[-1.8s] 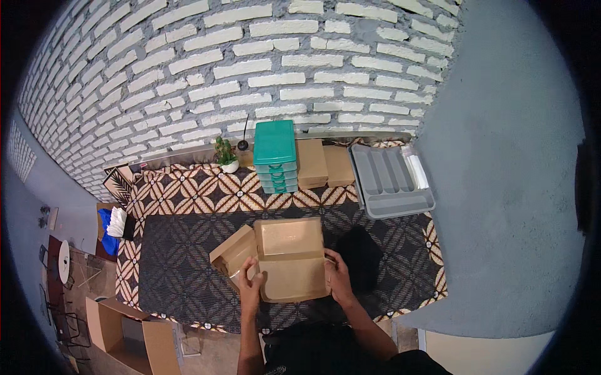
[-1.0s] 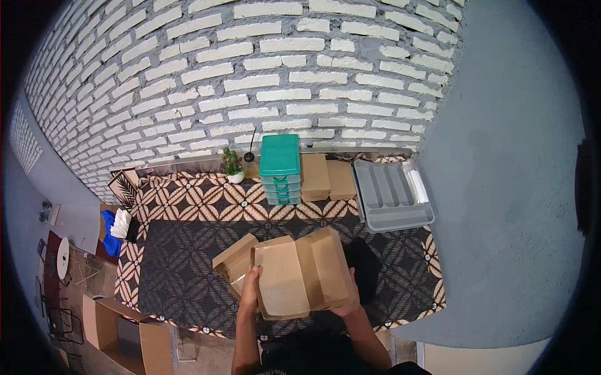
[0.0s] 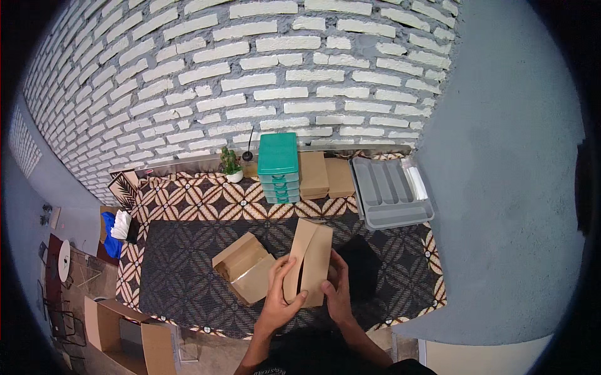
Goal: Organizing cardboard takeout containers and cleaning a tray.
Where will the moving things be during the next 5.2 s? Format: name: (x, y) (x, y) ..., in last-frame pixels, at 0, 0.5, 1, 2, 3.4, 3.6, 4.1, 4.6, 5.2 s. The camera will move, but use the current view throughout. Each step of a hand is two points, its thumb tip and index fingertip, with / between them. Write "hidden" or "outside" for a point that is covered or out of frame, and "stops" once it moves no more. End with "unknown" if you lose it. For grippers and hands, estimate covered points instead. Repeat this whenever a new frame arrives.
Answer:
brown cardboard takeout box: (309, 262) (315, 258) (318, 255) (294, 258) (320, 256) (324, 234) (347, 179) (336, 168) (335, 168)
left hand: (302, 290)/(290, 259) (290, 279)/(290, 260) (289, 277)/(292, 259) (274, 275)/(272, 255) (301, 272)/(297, 254) (314, 254)/(299, 232) (343, 199)/(345, 185) (330, 196)/(326, 179) (330, 193)/(326, 179)
right hand: (319, 284)/(333, 252) (299, 304)/(316, 271) (306, 298)/(318, 274) (327, 275)/(323, 264) (340, 246)/(336, 241) (342, 237)/(343, 230) (358, 188)/(365, 181) (346, 177)/(347, 170) (341, 174)/(346, 163)

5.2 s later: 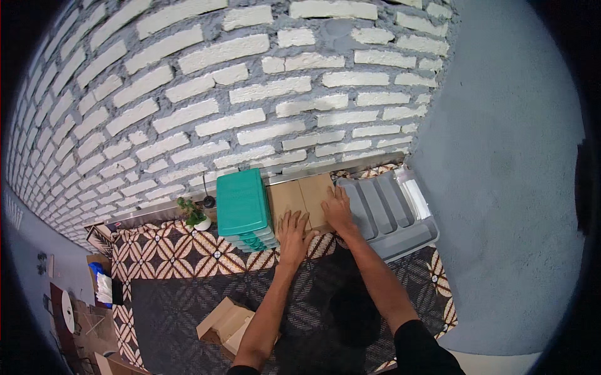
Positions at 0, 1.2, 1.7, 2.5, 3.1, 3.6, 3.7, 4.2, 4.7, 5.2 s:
brown cardboard takeout box: (226, 324) (275, 341) (294, 359) (301, 340) (307, 345) (297, 343) (303, 343) (304, 344) (304, 342) (294, 341)
left hand: (314, 232)/(306, 216) (233, 349)/(226, 333) (258, 346)/(257, 335) (287, 371)/(264, 339) (311, 372)/(291, 347) (280, 361)/(270, 340) (277, 360)/(270, 340) unknown
right hand: (325, 201)/(330, 187) (321, 319)/(304, 318) (333, 342)/(314, 332) (330, 341)/(325, 315) (320, 353)/(329, 316) outside/(324, 332) outside/(315, 342) outside/(307, 352) (296, 374)/(307, 354) outside/(294, 362)

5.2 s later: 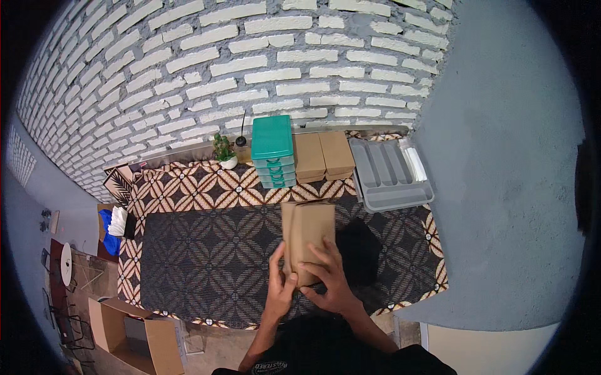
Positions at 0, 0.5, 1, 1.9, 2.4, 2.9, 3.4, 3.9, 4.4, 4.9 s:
brown cardboard takeout box: (308, 240) (290, 245) (295, 250) (306, 236) (340, 196) (361, 180) (357, 175) (342, 149) (337, 148) (323, 145)
left hand: (297, 271)/(284, 244) (267, 264)/(276, 247) (271, 266)/(278, 249) (298, 254)/(284, 234) (331, 226)/(335, 205) (328, 177)/(332, 165) (326, 176)/(327, 166) (327, 175)/(326, 166) (325, 176)/(315, 155) (321, 177)/(313, 152)
right hand: (301, 288)/(304, 266) (325, 262)/(318, 253) (324, 255)/(321, 249) (329, 236)/(330, 224) (342, 211)/(351, 200) (374, 187)/(374, 182) (370, 178)/(368, 175) (356, 149)/(351, 150) (347, 146)/(347, 147) (338, 150)/(341, 145)

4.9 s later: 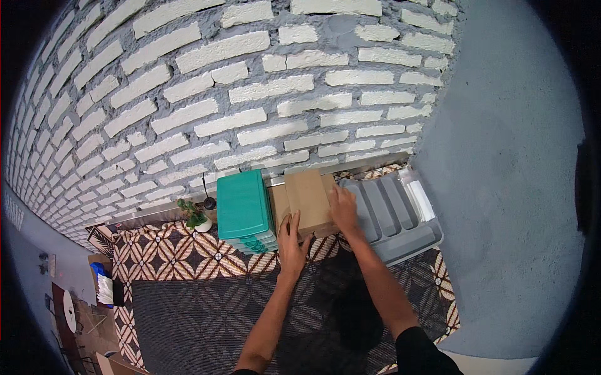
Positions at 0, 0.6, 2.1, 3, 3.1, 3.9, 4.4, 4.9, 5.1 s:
brown cardboard takeout box: (307, 199) (307, 199) (289, 202) stops
black cloth: (357, 318) (357, 318) (357, 318) (353, 308) (350, 306) (260, 341) stops
left hand: (309, 237)/(295, 212) (304, 233)/(296, 215) (284, 259)/(283, 250) (326, 324)/(325, 315) (328, 329)/(326, 319) outside outside outside outside
right hand: (327, 199)/(330, 190) (340, 209)/(345, 199) (302, 214)/(309, 195) (353, 319)/(364, 305) (350, 317)/(358, 305) outside/(261, 364) outside outside outside

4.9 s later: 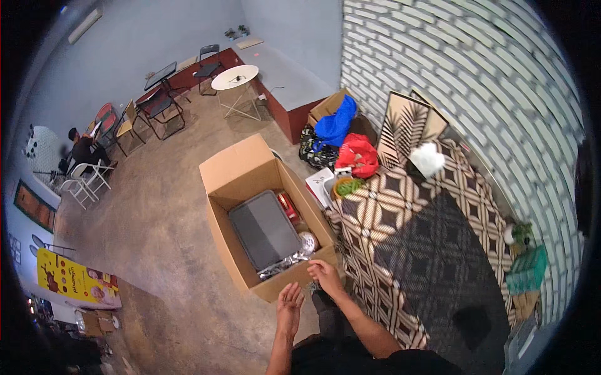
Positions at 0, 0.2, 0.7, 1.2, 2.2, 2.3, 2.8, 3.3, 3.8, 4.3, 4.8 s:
black cloth: (472, 327) (472, 327) (472, 327) (472, 327) (472, 327) (472, 327) (474, 319) (473, 325) (491, 332) (507, 347) (488, 344)
gray serving tray: (265, 230) (265, 230) (269, 235) (265, 209) (423, 305) (427, 309) (429, 297) (433, 294) (436, 294) (437, 299) (438, 302)
left hand: (295, 293)/(292, 283) (279, 261)/(280, 254) (266, 254)/(268, 252) (239, 246)/(237, 237) (391, 306)/(394, 301) (397, 310)/(401, 306) (400, 302)/(401, 297) (408, 297)/(407, 292) (415, 304)/(415, 298) (420, 304)/(418, 300) (422, 306)/(419, 300)
right hand: (314, 265)/(310, 262) (300, 238)/(299, 234) (298, 243)/(303, 237) (301, 222)/(306, 226) (452, 343)/(450, 339) (465, 341)/(468, 342) (482, 322)/(479, 324) (475, 332)/(477, 335) (494, 334)/(494, 335) (494, 338)/(498, 333) (486, 344)/(493, 341)

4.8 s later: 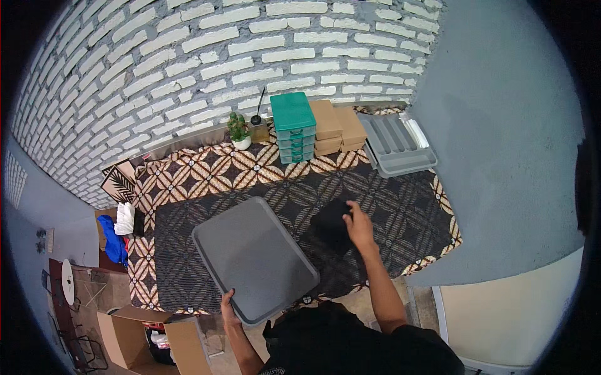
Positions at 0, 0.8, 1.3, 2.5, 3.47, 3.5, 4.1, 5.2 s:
black cloth: (334, 225) (325, 189) (296, 197) (273, 234) (331, 199) stops
gray serving tray: (255, 260) (281, 252) (289, 260) (240, 250) (271, 258) (282, 259) (404, 227) (407, 207)
left hand: (231, 292)/(233, 285) (252, 288)/(256, 279) (267, 301)/(260, 282) (228, 294)/(229, 280) (221, 287)/(234, 281) (228, 285)/(241, 279) (356, 224)/(355, 218) (367, 214)/(360, 203)
right hand: (341, 219)/(347, 205) (330, 214)/(333, 197) (274, 226)/(270, 200) (269, 264)/(261, 238) (352, 210)/(341, 201) (364, 207)/(348, 199) (445, 229)/(445, 221) (443, 216)/(443, 212)

